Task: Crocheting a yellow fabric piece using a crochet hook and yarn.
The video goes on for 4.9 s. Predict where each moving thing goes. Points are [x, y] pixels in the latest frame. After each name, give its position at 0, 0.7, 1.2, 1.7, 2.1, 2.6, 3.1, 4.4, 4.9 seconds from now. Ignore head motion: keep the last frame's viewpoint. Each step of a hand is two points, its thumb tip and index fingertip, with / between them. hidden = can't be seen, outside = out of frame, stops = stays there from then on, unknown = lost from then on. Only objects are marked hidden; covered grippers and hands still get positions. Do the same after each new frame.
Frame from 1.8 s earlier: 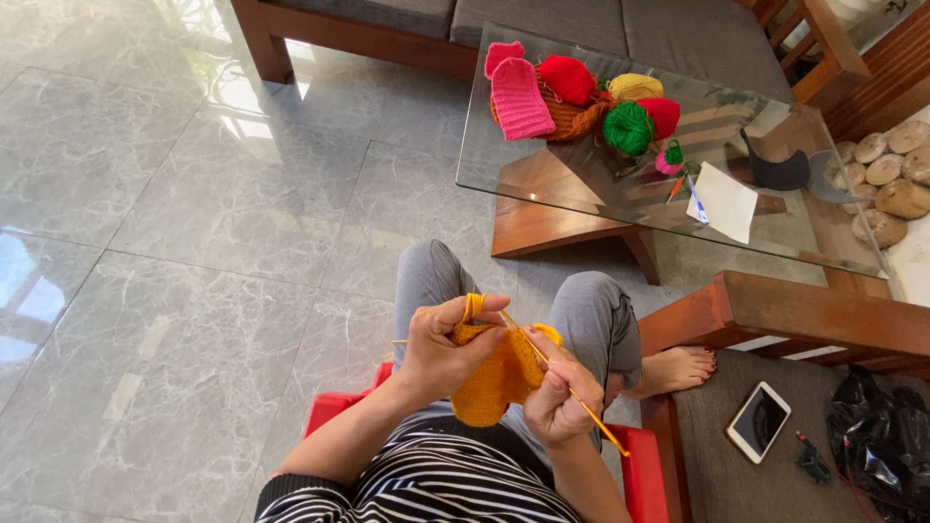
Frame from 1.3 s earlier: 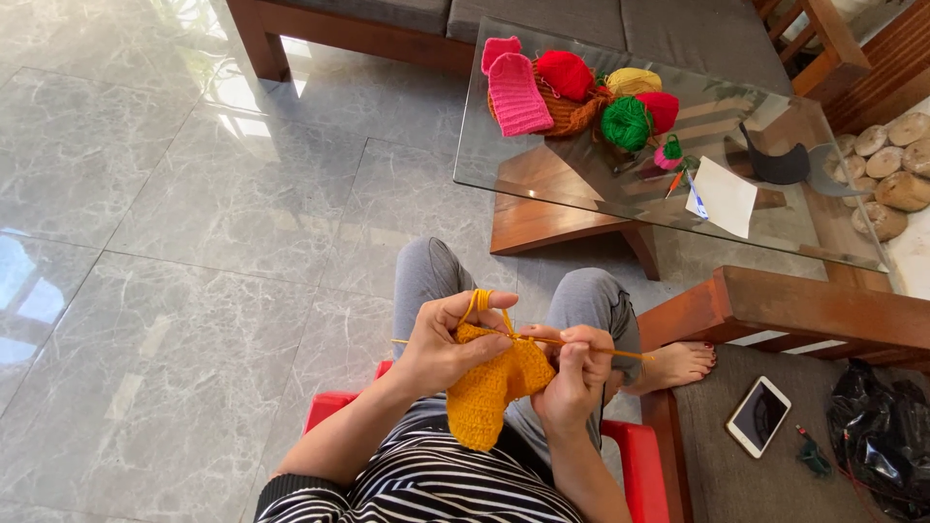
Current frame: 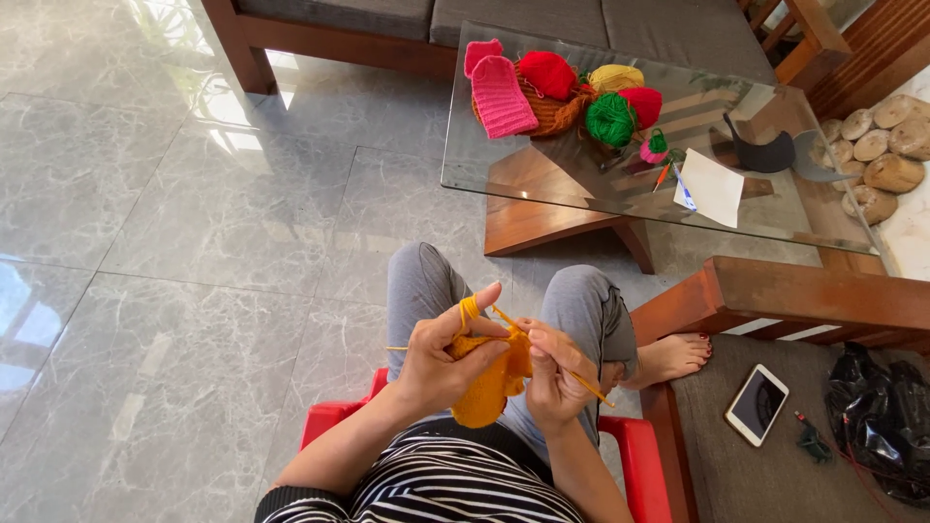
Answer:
gold crochet hook: [551, 356] [588, 358] [555, 359] [565, 346] [559, 356] [574, 334] [581, 339] [561, 375] [544, 379]
left hand: [505, 346]/[499, 286] [504, 350]/[493, 276] [510, 360]/[493, 268] [499, 353]/[493, 274] [512, 359]/[509, 286] [500, 358]/[503, 297] [501, 354]/[504, 301] [501, 335]/[497, 342] [507, 351]/[509, 303]
right hand: [534, 345]/[529, 335] [589, 350]/[573, 345] [541, 345]/[534, 335] [557, 337]/[547, 334] [551, 341]/[544, 334] [584, 330]/[568, 323] [580, 335]/[569, 324] [533, 352]/[527, 340] [524, 366]/[523, 357]

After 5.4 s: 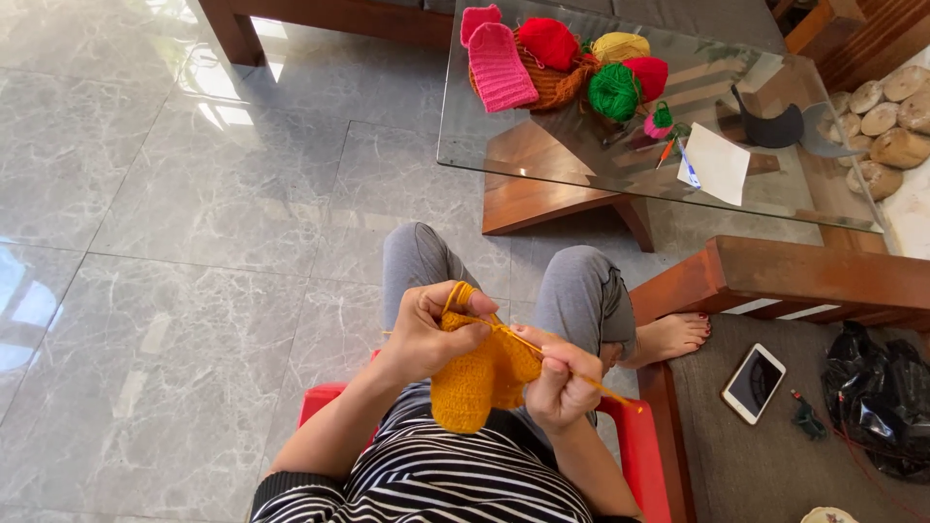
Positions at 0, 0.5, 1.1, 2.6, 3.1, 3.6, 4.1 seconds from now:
gold crochet hook: [565, 365] [553, 343] [570, 333] [545, 351] [563, 365] [589, 370] [585, 360]
left hand: [490, 332]/[489, 306] [519, 347]/[517, 314] [481, 283]/[474, 274] [504, 336]/[460, 248] [504, 360]/[484, 251] [506, 351]/[507, 263] [518, 339]/[527, 269]
right hand: [561, 366]/[546, 352] [545, 336]/[538, 337] [564, 327]/[551, 329] [525, 337]/[521, 328] [549, 358]/[539, 349] [577, 367]/[565, 360] [572, 354]/[563, 350]

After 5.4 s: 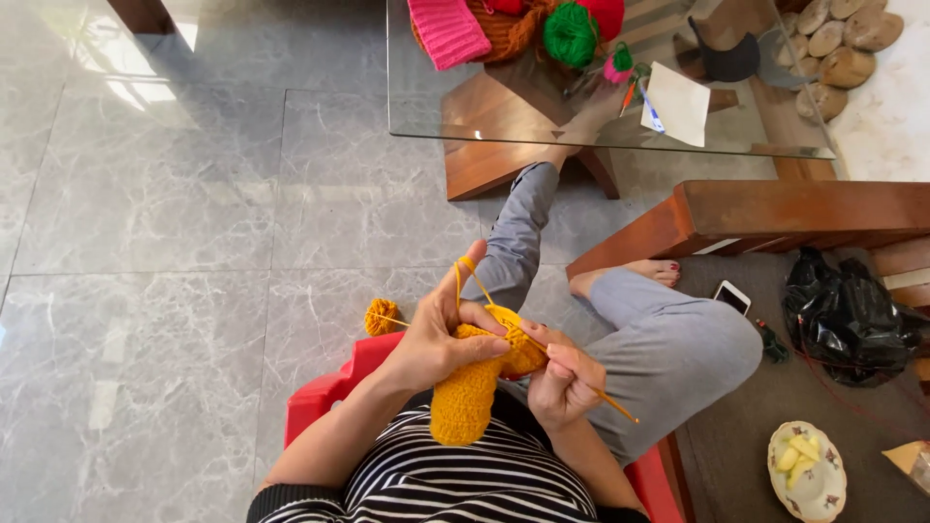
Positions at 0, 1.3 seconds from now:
yellow crocheted fabric piece: [475, 373] [453, 382]
left hand: [510, 356]/[482, 244] [488, 368]/[524, 318]
right hand: [567, 370]/[555, 355] [572, 380]/[558, 379]

